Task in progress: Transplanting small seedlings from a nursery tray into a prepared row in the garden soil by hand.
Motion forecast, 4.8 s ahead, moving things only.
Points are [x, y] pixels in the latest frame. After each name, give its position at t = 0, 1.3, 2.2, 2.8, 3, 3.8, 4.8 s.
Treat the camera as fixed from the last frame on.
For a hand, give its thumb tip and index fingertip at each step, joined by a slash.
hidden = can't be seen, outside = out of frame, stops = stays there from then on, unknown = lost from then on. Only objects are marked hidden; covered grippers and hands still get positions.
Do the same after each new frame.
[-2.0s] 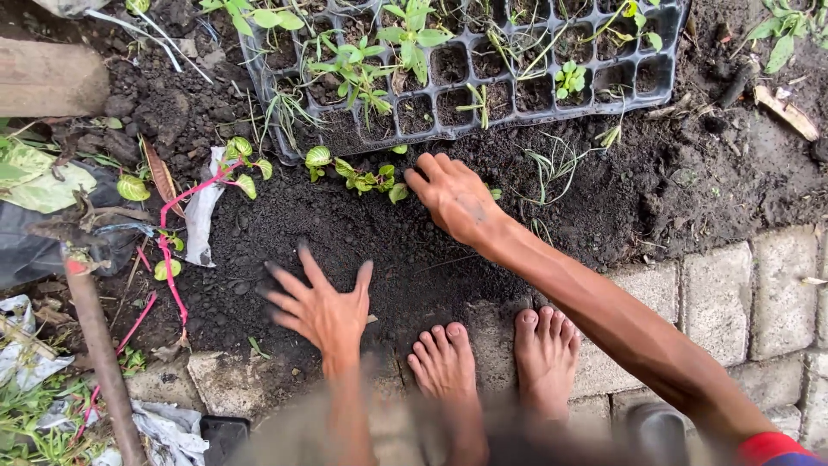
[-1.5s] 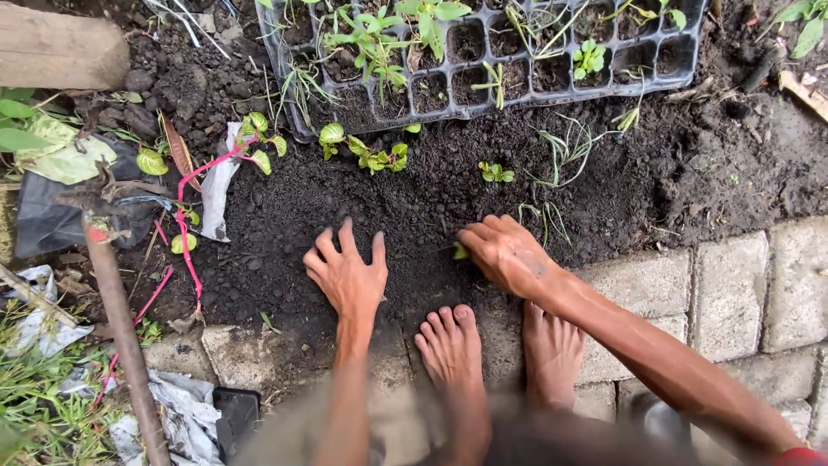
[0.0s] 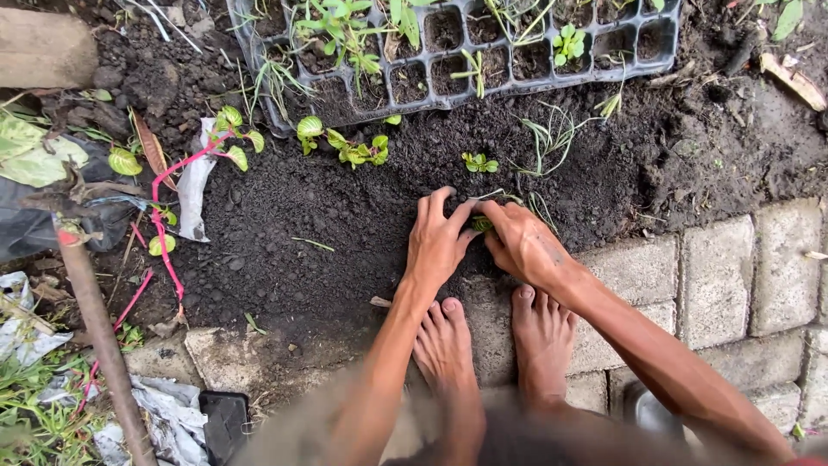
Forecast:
leafy green seedling: [378, 149] [373, 164] [437, 191] hidden hidden [434, 188] [434, 188]
left hand: [471, 235]/[472, 206] [407, 237]/[360, 215] [446, 210]/[428, 178] [377, 232]/[353, 214] [374, 235]/[348, 216] [443, 248]/[420, 228] [435, 255]/[418, 229]
right hand: [491, 243]/[484, 222] [394, 157]/[383, 156] [454, 196]/[438, 177] [406, 181]/[393, 143] [390, 182]/[390, 141] [443, 233]/[433, 225] [434, 246]/[428, 224]

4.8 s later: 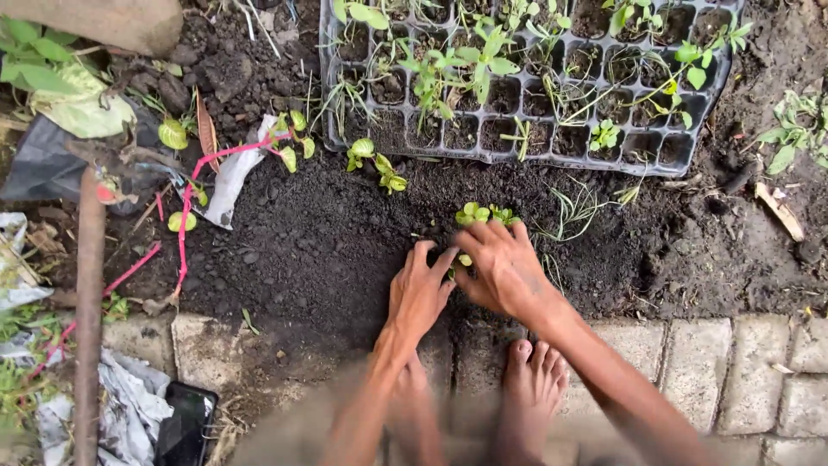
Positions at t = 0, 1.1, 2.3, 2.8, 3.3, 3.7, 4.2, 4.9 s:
yellow-green leafy seedling: [389, 175] [443, 211] hidden [449, 211] stops
seedling with a round pale leaf: [362, 148] [362, 148] [378, 142] [419, 209] [453, 266] [440, 252] stops
tiny green seedling: [353, 162] [353, 162] [353, 162] [353, 162] [353, 162] [353, 162] [392, 190] [414, 209]
left hand: [457, 277]/[446, 250] [434, 224]/[419, 193] [368, 215]/[327, 185] [447, 283]/[412, 238] [437, 285]/[431, 246] [437, 270]/[428, 245] [386, 226]/[344, 203] [404, 233]/[388, 189]
right hand: [459, 267]/[458, 247] [456, 220]/[449, 207] [395, 169]/[398, 159] [445, 254]/[446, 258] [461, 286]/[453, 249] [408, 199]/[411, 187] [407, 208]/[405, 186] [426, 216]/[415, 199]

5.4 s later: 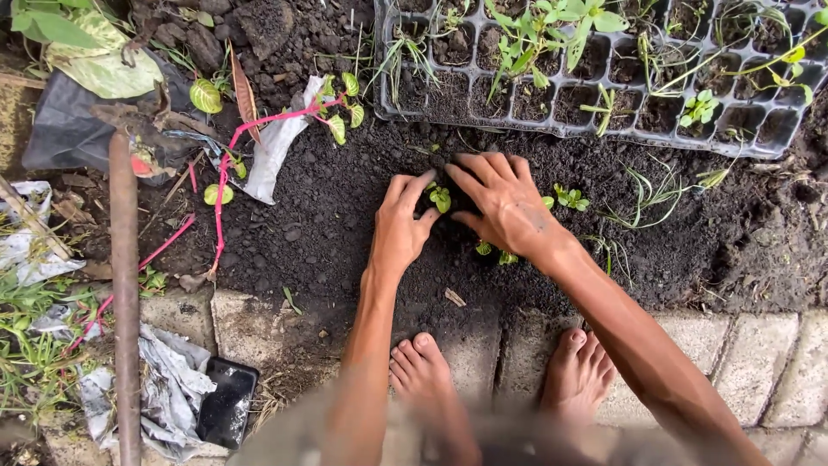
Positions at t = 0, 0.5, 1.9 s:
left hand: [439, 212]/[433, 177] [437, 207]/[438, 184] [403, 213]/[402, 252]
right hand: [462, 216]/[449, 175] [461, 207]/[449, 183] [616, 193]/[633, 254]

